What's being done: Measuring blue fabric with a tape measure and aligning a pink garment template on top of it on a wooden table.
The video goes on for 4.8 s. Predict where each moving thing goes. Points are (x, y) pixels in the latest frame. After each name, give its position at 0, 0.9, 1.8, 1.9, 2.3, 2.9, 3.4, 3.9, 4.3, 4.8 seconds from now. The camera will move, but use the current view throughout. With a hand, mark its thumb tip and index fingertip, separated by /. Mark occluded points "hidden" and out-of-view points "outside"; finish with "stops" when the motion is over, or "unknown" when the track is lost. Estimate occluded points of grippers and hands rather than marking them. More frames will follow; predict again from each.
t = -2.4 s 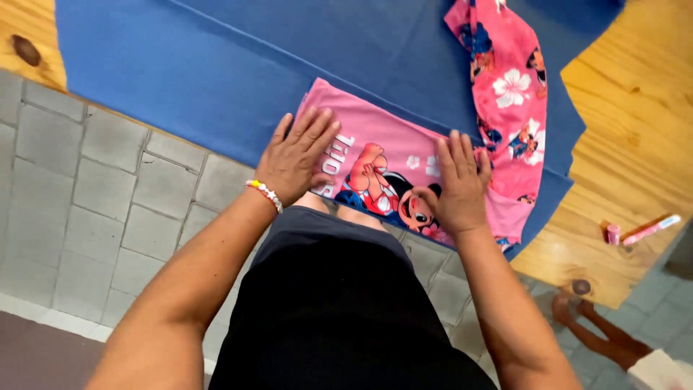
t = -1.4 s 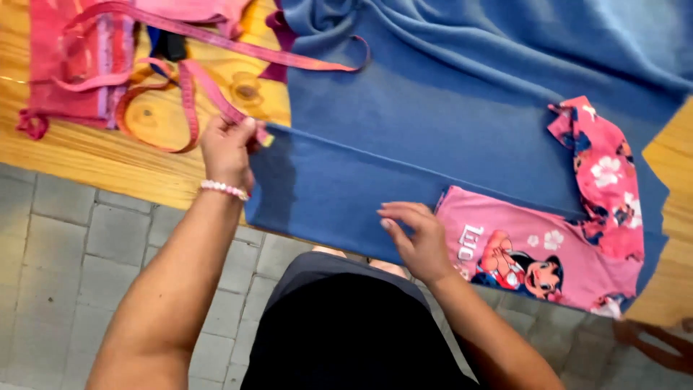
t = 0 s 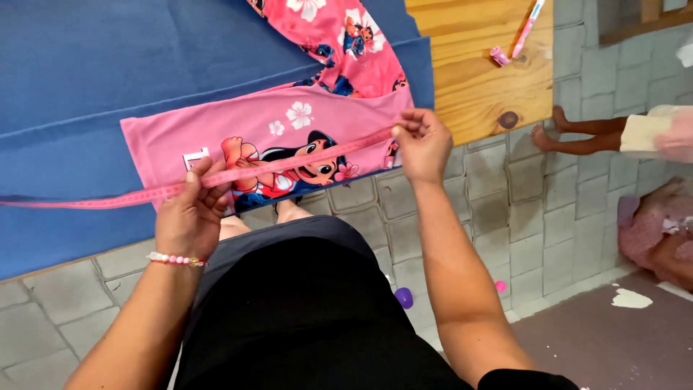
pink tape measure: (233, 174) (234, 192) (205, 199) (205, 202) (172, 217) (128, 223) (127, 224) stops
left hand: (192, 172)/(208, 158) (172, 198)/(180, 192) (184, 199)/(188, 196) (182, 201)/(185, 201) (127, 226)/(132, 220) (42, 253)/(44, 255) (26, 259)/(30, 262) (10, 264)/(12, 268) (2, 269)/(3, 273) (4, 270)/(7, 279)
right hand: (395, 127)/(403, 110) (415, 150)/(425, 138) (422, 145)/(431, 134) (422, 144)/(431, 134) (425, 140)/(433, 135) (431, 133)/(440, 129) stops

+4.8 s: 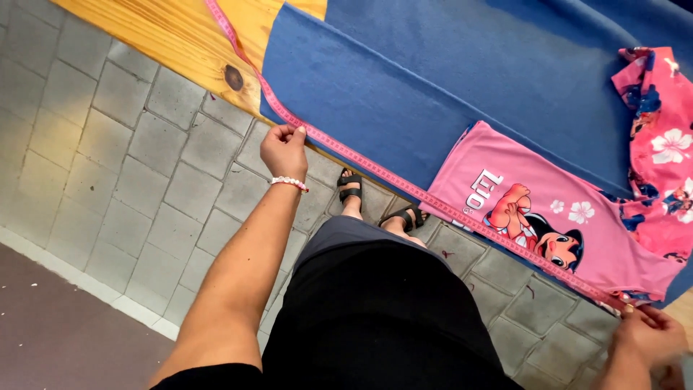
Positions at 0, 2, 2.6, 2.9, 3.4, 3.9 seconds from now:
pink tape measure: (363, 161) (400, 186) (361, 150) stops
left hand: (300, 128)/(299, 135) (320, 83)/(302, 98) (297, 121)/(294, 125) (292, 117)/(289, 122) (284, 117)/(284, 116) (285, 112)/(283, 116)
right hand: (629, 300)/(640, 304) (600, 294)/(613, 294) (623, 292)/(636, 294) (625, 293)/(638, 290) (626, 293)/(638, 295) (629, 295)/(635, 297)

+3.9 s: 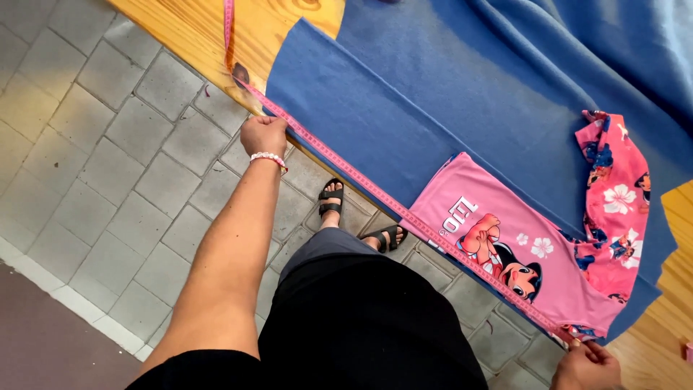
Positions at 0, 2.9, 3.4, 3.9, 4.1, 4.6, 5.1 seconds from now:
pink tape measure: (346, 168) (432, 243) (380, 200) (411, 164) (385, 150) (389, 144) (387, 144)
right hand: (579, 339)/(583, 341) (558, 330)/(567, 330) (575, 335)/(591, 340) (588, 292)/(608, 301) (593, 293)/(610, 304) (604, 292)/(621, 307) (602, 294)/(622, 308)

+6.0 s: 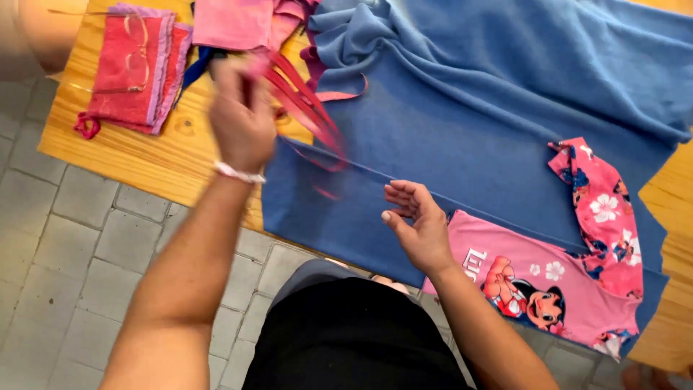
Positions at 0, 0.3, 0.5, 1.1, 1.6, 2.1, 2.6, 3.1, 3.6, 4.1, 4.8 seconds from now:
pink tape measure: (298, 103) (284, 69) (284, 69) hidden hidden hidden hidden hidden hidden hidden hidden
left hand: (257, 77)/(254, 69) (234, 87)/(225, 41) (316, 150)/(326, 117) (495, 304)/(518, 260) (502, 308)/(514, 257) (498, 293)/(502, 241) (491, 294)/(500, 241) (454, 312)/(495, 284) (418, 307)/(439, 266) (393, 306)/(403, 264) (454, 293)/(465, 259)
right hand: (383, 214)/(394, 184) (424, 248)/(428, 236) (455, 265)/(460, 259) (542, 326)/(582, 285) (597, 321)/(623, 295) (549, 311)/(574, 272) (551, 311)/(573, 269) (507, 332)/(537, 295) (560, 352)/(607, 329) (593, 367)/(629, 341) (570, 329)/(591, 309)

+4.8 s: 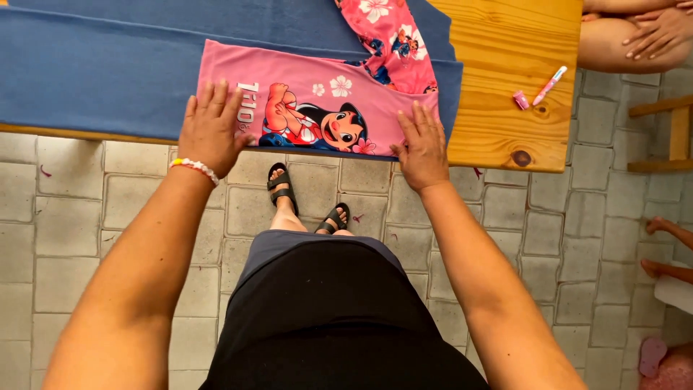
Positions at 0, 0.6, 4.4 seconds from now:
pink cartoon-print shirt: (339, 92) (344, 100) outside
large blue fabric: (173, 43) (173, 43) (267, 49)
left hand: (251, 138)/(240, 91) (200, 89)/(183, 70) unknown
right hand: (389, 145)/(399, 114) (408, 98)/(429, 74) (522, 52)/(525, 48)

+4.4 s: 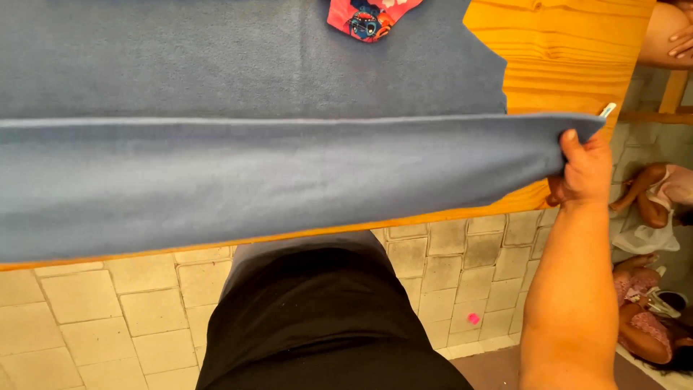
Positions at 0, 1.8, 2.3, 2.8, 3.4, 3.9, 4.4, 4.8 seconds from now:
large blue fabric: (271, 114) (268, 116) (265, 114) (252, 107) (251, 88) (220, 100) stops
right hand: (565, 126)/(567, 115) (482, 192)/(485, 190) (475, 195)/(482, 195) (477, 196)/(485, 197) (490, 185)/(515, 171) (424, 167)/(455, 132) (340, 193)/(359, 135) (335, 184)/(351, 130)

